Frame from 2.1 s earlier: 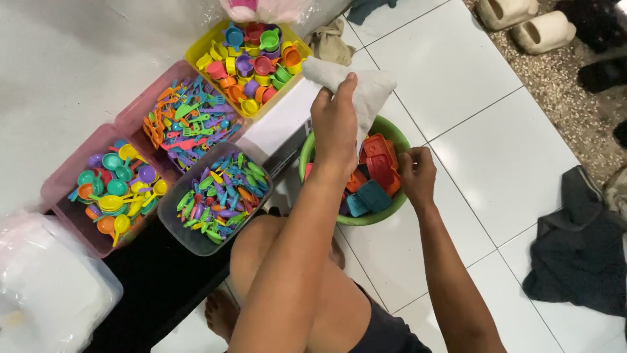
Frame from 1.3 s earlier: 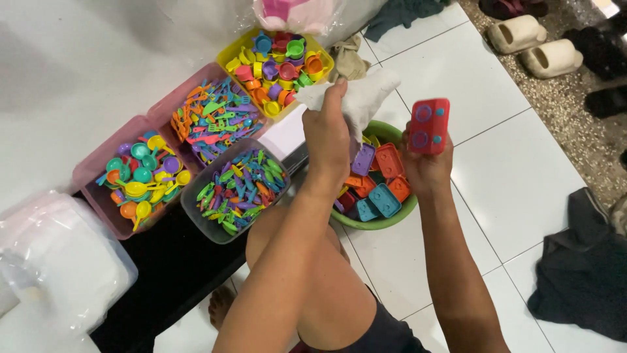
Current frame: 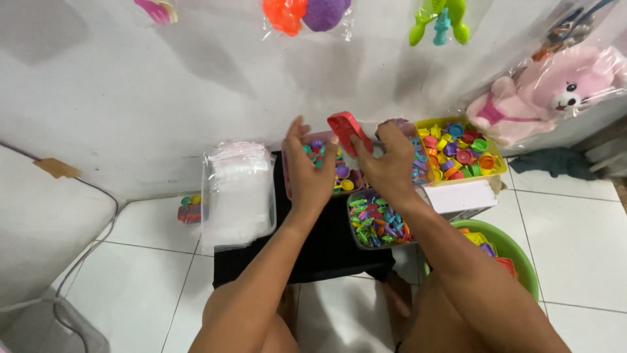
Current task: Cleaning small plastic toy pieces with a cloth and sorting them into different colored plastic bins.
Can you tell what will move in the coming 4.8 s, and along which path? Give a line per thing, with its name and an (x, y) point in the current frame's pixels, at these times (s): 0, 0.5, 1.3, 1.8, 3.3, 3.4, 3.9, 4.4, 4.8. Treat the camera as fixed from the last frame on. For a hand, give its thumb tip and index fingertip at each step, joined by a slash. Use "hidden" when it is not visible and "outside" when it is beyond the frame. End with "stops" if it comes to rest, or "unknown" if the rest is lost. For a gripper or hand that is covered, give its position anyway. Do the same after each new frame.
white and purple cloth: (400, 128) (362, 141) (339, 157) (342, 139) (356, 135) (351, 136) (338, 133) (349, 125) (349, 130)
red toy stove: (350, 133) (336, 151) (334, 125) (330, 124) (336, 133) (328, 133) (322, 128) (336, 144) (337, 149)
left hand: (337, 141)/(298, 119) (327, 139)/(327, 126) (344, 152)/(339, 115) (337, 139)/(323, 116) (334, 135)/(349, 150) (326, 126)/(342, 143) (316, 133)/(332, 135) (328, 134)/(343, 137) (333, 140)/(343, 140)
right hand: (354, 138)/(372, 147) (355, 155)/(361, 162) (337, 159)/(347, 137) (357, 158)/(341, 130) (358, 142)/(385, 112) (345, 154)/(371, 112) (333, 171)/(333, 142) (348, 149)/(344, 147) (350, 153)/(346, 157)

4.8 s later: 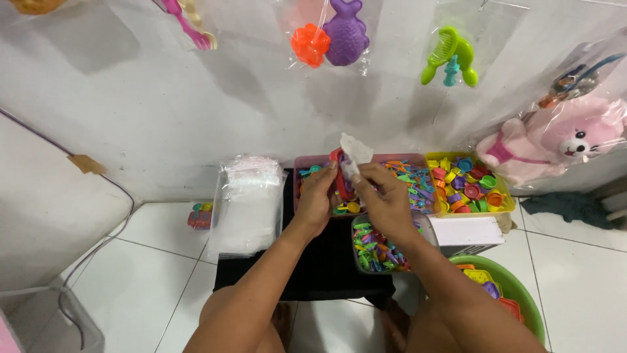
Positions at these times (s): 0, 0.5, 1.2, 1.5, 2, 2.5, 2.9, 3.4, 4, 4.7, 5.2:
white and purple cloth: (354, 156) (331, 163) (324, 172) (325, 173) (315, 182) (324, 168) (310, 178) (300, 194) (311, 182) (339, 169) (340, 169)
red toy stove: (340, 173) (338, 197) (325, 199) (325, 199) (317, 202) (315, 190) (305, 193) hidden hidden (346, 205) (347, 200)
left hand: (337, 163)/(347, 164) (326, 172)/(342, 179) (312, 172)/(321, 181) (307, 179)/(328, 174) (295, 168)/(317, 164) (297, 162)/(314, 171) (286, 164)/(302, 165) (289, 169)/(307, 170) (307, 176)/(321, 170) (331, 180)/(352, 194) (336, 182)/(353, 198)
right hand: (353, 178)/(348, 182) (344, 188)/(337, 182) (335, 193)/(328, 187) (347, 195)/(344, 186) (338, 209)/(328, 196) (349, 192)/(337, 186) (332, 204)/(320, 197) (315, 211)/(306, 205) (335, 203)/(323, 194) (355, 185)/(344, 173) (359, 188)/(346, 177)

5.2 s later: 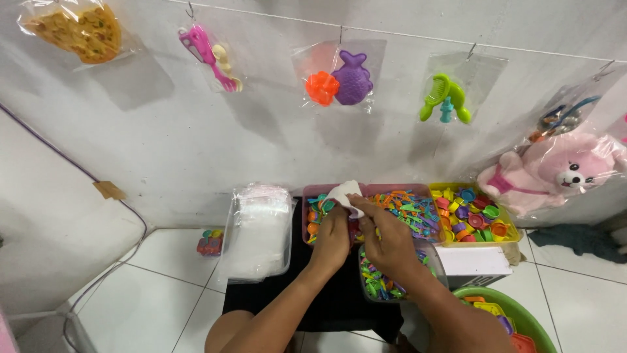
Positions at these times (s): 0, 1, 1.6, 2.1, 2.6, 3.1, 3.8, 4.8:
white and purple cloth: (346, 196) (326, 201) (327, 207) (335, 209) (341, 212) (348, 206) (340, 196) (334, 202)
red toy stove: (353, 226) (335, 236) (335, 234) (327, 219) (339, 231) (343, 221) (337, 218) (341, 231)
left hand: (343, 209)/(358, 224) (316, 199)/(331, 199) (324, 198)/(340, 200) (303, 194)/(328, 193) (327, 192)/(344, 201) (339, 195)/(345, 204) (320, 195)/(336, 201) (334, 206)/(347, 203)
right hand: (363, 213)/(352, 203) (341, 227)/(330, 217) (347, 228)/(338, 225) (361, 217)/(350, 212) (359, 218)/(347, 215) (364, 211)/(356, 210) (355, 212)/(350, 211) (352, 225)/(342, 216)

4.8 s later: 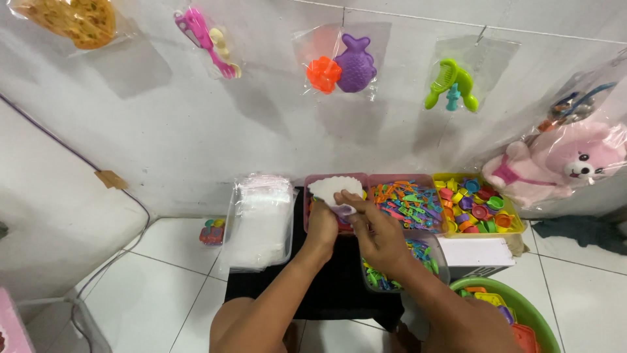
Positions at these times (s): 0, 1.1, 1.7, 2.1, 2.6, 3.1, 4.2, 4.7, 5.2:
white and purple cloth: (336, 192) (332, 191) (356, 205) (353, 204) (352, 197) (337, 204) (334, 205) (334, 199) (336, 200)
red toy stove: (343, 222) (328, 211) (336, 216) (341, 219) (349, 224) (340, 230) hidden hidden hidden
left hand: (336, 196)/(350, 193) (324, 186)/(342, 194) (362, 203)/(362, 205) (356, 206)/(361, 204) (357, 202)/(354, 225) (344, 197)/(349, 208) (344, 198)/(352, 203) (348, 202)/(361, 205) (327, 189)/(347, 189)
right hand: (354, 215)/(343, 206) (355, 206)/(345, 200) (375, 199)/(365, 193) (363, 210)/(359, 198) (362, 207)/(360, 199) (354, 218)/(350, 212) (344, 221)/(350, 213) (350, 207)/(349, 204) (353, 214)/(348, 208)

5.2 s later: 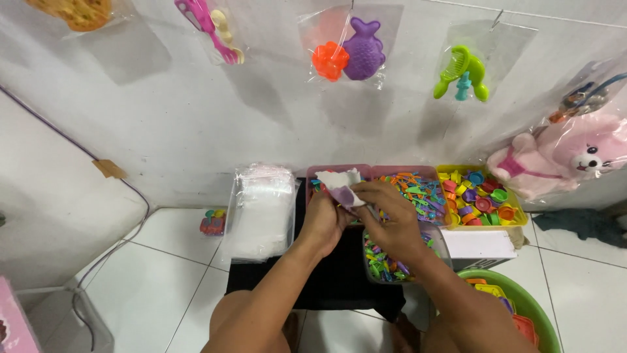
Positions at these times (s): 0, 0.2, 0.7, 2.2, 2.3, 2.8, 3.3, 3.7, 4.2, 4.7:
white and purple cloth: (341, 187) (351, 181) (351, 186) (366, 209) (357, 216) (366, 214) (343, 203) (344, 204) (346, 203) (352, 203)
red toy stove: hidden (342, 194) (341, 202) (339, 274) (338, 269) stops
left hand: (330, 176)/(351, 177) (326, 176)/(351, 173) (326, 175)/(345, 178) (352, 251)/(341, 242) (370, 223)/(361, 223) (348, 185)/(357, 187) (325, 174)/(335, 179) (325, 175)/(335, 179) (328, 174)/(337, 178) (335, 176)/(343, 179)
right hand: (357, 202)/(353, 196) (365, 195)/(361, 190) (355, 201)/(358, 198) (385, 209)/(388, 187) (381, 214)/(380, 189) (417, 175)/(417, 164) (483, 203)/(483, 201) (466, 197)/(462, 186) (465, 202)/(468, 197) (462, 189)/(472, 175)

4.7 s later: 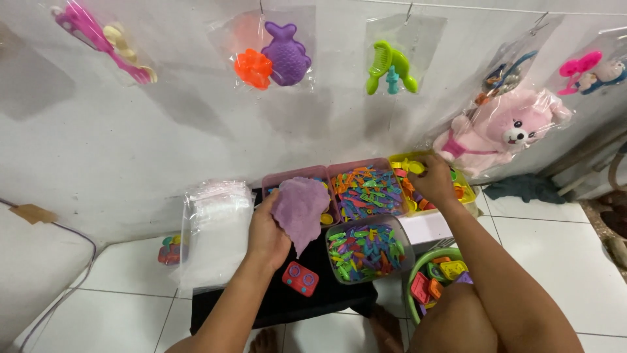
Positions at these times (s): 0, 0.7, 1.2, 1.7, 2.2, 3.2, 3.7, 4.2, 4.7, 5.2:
white and purple cloth: (300, 211) (311, 202) (306, 190) (299, 207) (299, 202) (316, 200) (321, 214) (316, 205) (316, 219) (315, 220)
yellow toy cup: (415, 168) (329, 191) (332, 191) (319, 187) (318, 191) hidden hidden (320, 197) (321, 201) (322, 204)
left hand: (277, 187)/(287, 188) (290, 181)/(306, 179) (314, 181)/(318, 211) (251, 168)/(300, 177) (298, 216)/(299, 198) (328, 206)/(319, 199) (320, 195)/(316, 214) (328, 201)/(319, 204) (327, 197)/(315, 209) (311, 190)/(307, 204)
right hand: (408, 174)/(415, 160) (326, 200)/(326, 179) (335, 177)/(336, 181) (316, 200)/(315, 179) (317, 201)/(314, 180) (335, 210)/(324, 192) (316, 218)/(315, 186) (332, 210)/(319, 188) (326, 212)/(321, 191) (321, 221)/(316, 195)

